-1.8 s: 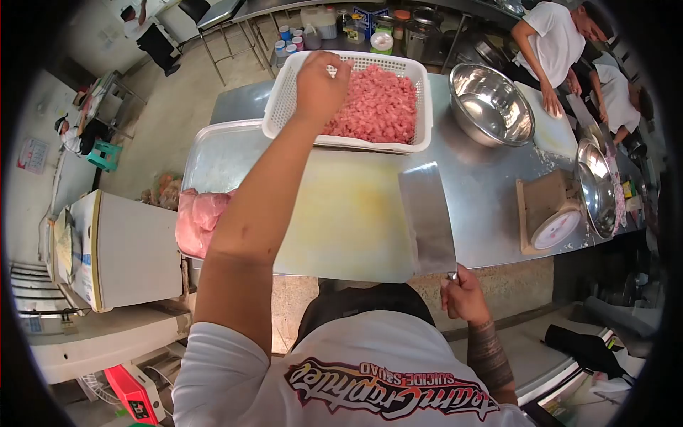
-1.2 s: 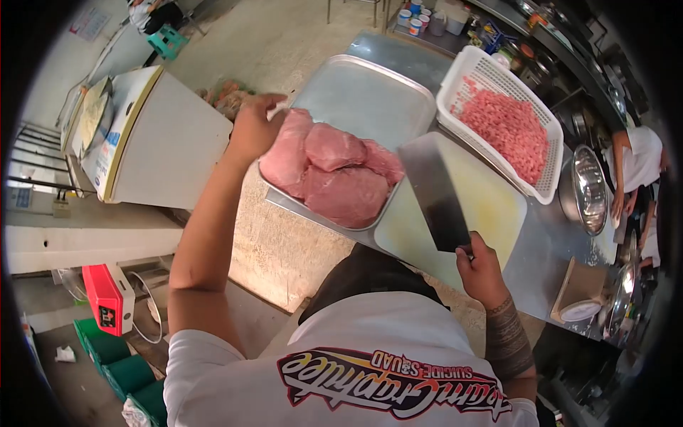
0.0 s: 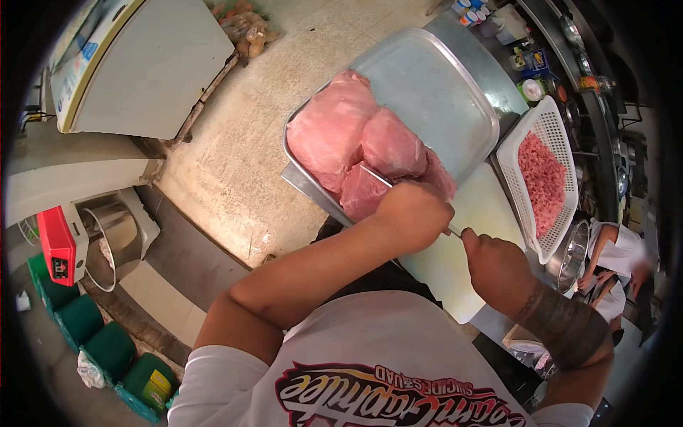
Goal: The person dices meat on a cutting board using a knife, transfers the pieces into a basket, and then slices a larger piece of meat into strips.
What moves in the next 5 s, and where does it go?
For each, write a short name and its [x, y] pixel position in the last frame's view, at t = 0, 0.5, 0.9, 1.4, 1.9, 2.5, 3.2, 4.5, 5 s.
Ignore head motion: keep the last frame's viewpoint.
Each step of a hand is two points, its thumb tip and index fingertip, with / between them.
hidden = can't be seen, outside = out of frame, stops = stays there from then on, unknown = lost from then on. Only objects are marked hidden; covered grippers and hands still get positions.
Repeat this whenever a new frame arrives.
steel cleaver: [386, 181] [379, 180] [371, 179] [440, 169] [445, 147] [485, 222] [473, 267] [499, 285] [498, 291]
rounded dark pink slab of meat: [366, 193] [366, 193] [366, 193] [366, 193] [366, 193] [393, 211] [398, 194] [445, 230] [457, 241]
left hand: [438, 232]/[430, 220] [435, 223]/[422, 213] [426, 229]/[423, 216] [455, 192]/[434, 181] [464, 144]/[433, 141] [405, 208]/[431, 161] [394, 250]/[435, 216] [465, 265]/[485, 228] [473, 274]/[485, 237]
right hand: [474, 255]/[474, 248] [466, 259]/[461, 244] [450, 256]/[453, 252] [497, 190]/[477, 178] [484, 128]/[469, 108] [529, 267]/[534, 260] [461, 307]/[462, 305] [475, 324]/[482, 311] [474, 332]/[485, 314]

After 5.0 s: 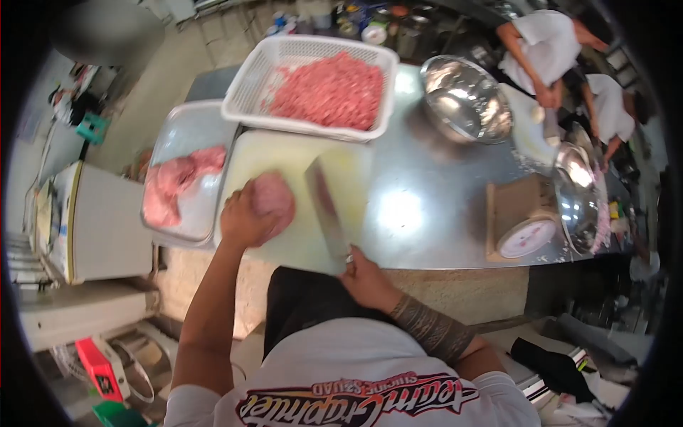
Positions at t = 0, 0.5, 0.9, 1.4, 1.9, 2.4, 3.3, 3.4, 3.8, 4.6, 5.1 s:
steel cleaver: [327, 208] [328, 215] [314, 201] [312, 191] [304, 190] [311, 196] [284, 191] [281, 197] [263, 175] [267, 190] [257, 169]
rounded dark pink slab of meat: [269, 203] [268, 205] [267, 209] [255, 215] [255, 215] [247, 221] [262, 206] stops
rectangular metal tray: [189, 171] [189, 171] [189, 171] [224, 180] [217, 178] [195, 174] stops
left hand: [277, 216]/[250, 180] [274, 217]/[249, 180] [261, 196]/[265, 180] [178, 226]/[174, 209] [197, 267]/[190, 250] [214, 238]/[213, 219] [255, 196]/[261, 175] stops
right hand: [344, 272]/[345, 244] [350, 276]/[352, 252] [336, 258]/[344, 248] [334, 242]/[338, 232] [330, 233]/[335, 229] [335, 244]/[338, 237] [314, 254]/[317, 239] [311, 262]/[314, 248] [295, 233]/[295, 224] [304, 255]/[304, 243] [286, 224]/[287, 208]

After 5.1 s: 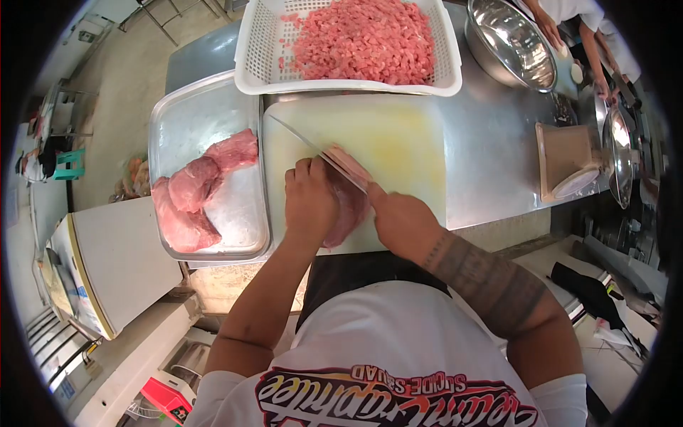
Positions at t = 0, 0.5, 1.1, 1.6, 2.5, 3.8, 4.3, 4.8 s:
steel cleaver: [319, 153] [337, 166] [311, 151] [328, 166] [320, 164] [422, 179] [406, 178] [353, 195]
left hand: [321, 180]/[319, 160] [321, 176]/[319, 162] [322, 180]/[317, 169] [318, 181]/[314, 166] [319, 183]/[312, 167] [379, 209]/[378, 199] [341, 198]/[327, 179] [322, 197]/[317, 170]
right hand: [380, 214]/[375, 194] [398, 223]/[397, 213] [366, 206]/[364, 190] [390, 224]/[391, 217] [379, 226]/[375, 207] [453, 241]/[457, 230] [448, 247]/[450, 237] [417, 264]/[422, 254]

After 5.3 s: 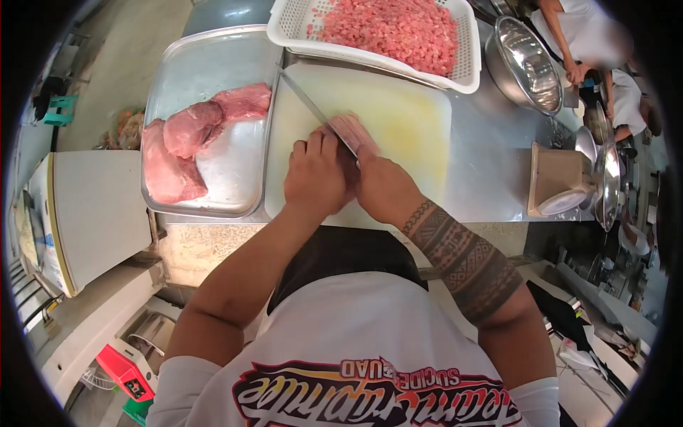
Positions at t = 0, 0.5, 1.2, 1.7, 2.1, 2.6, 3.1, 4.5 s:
steel cleaver: [318, 113] [327, 125] [356, 143] [356, 134] [355, 147] [379, 150] [383, 149] [355, 130]
rounded dark pink slab of meat: [347, 157] [347, 157] [347, 157] [341, 159] [344, 170] [353, 172] [367, 160] [361, 156]
left hand: [343, 169]/[330, 140] [337, 160]/[328, 136] [340, 170]/[327, 144] [288, 164]/[287, 146] [300, 186]/[293, 167] [341, 213]/[330, 161] [342, 199]/[347, 151] [370, 153]/[348, 123]
right hand: [367, 182]/[368, 161] [374, 193]/[375, 176] [398, 215]/[403, 206] [397, 204]/[401, 194] [404, 210]/[408, 201] [421, 215]/[424, 207] [425, 213]/[428, 204] [402, 198]/[402, 183]

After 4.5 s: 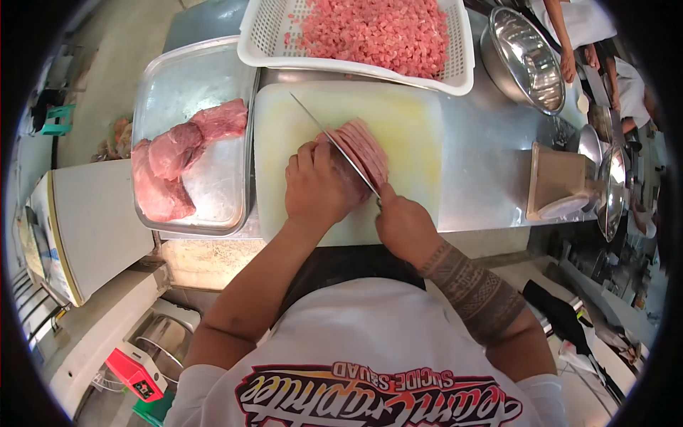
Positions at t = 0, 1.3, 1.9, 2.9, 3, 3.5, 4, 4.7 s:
steel cleaver: [335, 144] [341, 157] [348, 167] [374, 191] [365, 189] [340, 168] [335, 167] [380, 209]
left hand: [350, 170]/[325, 139] [315, 67]/[311, 91] [354, 105]/[340, 103] [345, 72]/[348, 90] [336, 71]/[341, 93] [307, 75]/[301, 101] [336, 103]/[318, 107] [364, 127]/[361, 122]
right hand: [385, 214]/[386, 198] [388, 224]/[392, 216] [391, 236]/[395, 227] [423, 277]/[429, 268] [415, 266]/[421, 257] [392, 248]/[398, 235] [377, 223]/[381, 218] [433, 288]/[437, 277]

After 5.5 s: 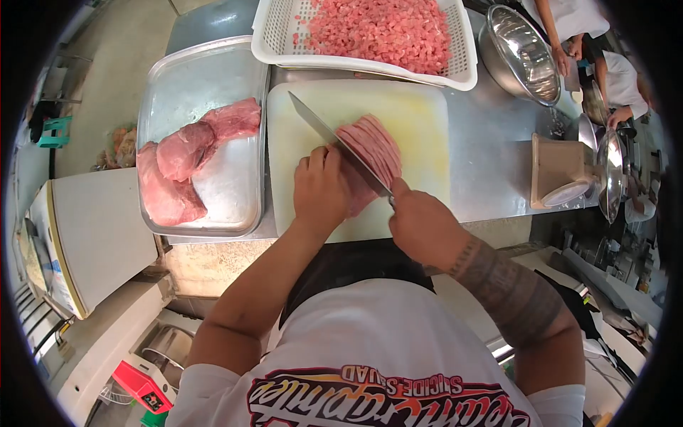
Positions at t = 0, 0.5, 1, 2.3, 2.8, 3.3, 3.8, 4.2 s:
steel cleaver: [338, 143] [345, 151] [375, 186] [342, 173] [361, 193] [340, 171] [336, 183] [347, 197]
left hand: [339, 172]/[335, 147] [338, 171]/[333, 147] [311, 70]/[323, 75] [304, 94]/[296, 118] [314, 91]/[307, 119] [300, 81]/[290, 107] [295, 103]/[285, 129] [294, 88]/[284, 116]
right hand: [399, 215]/[400, 197] [394, 219]/[394, 206] [432, 259]/[437, 246] [393, 232]/[398, 224] [414, 261]/[420, 250] [391, 232]/[397, 223] [388, 244]/[394, 235] [406, 269]/[413, 258]

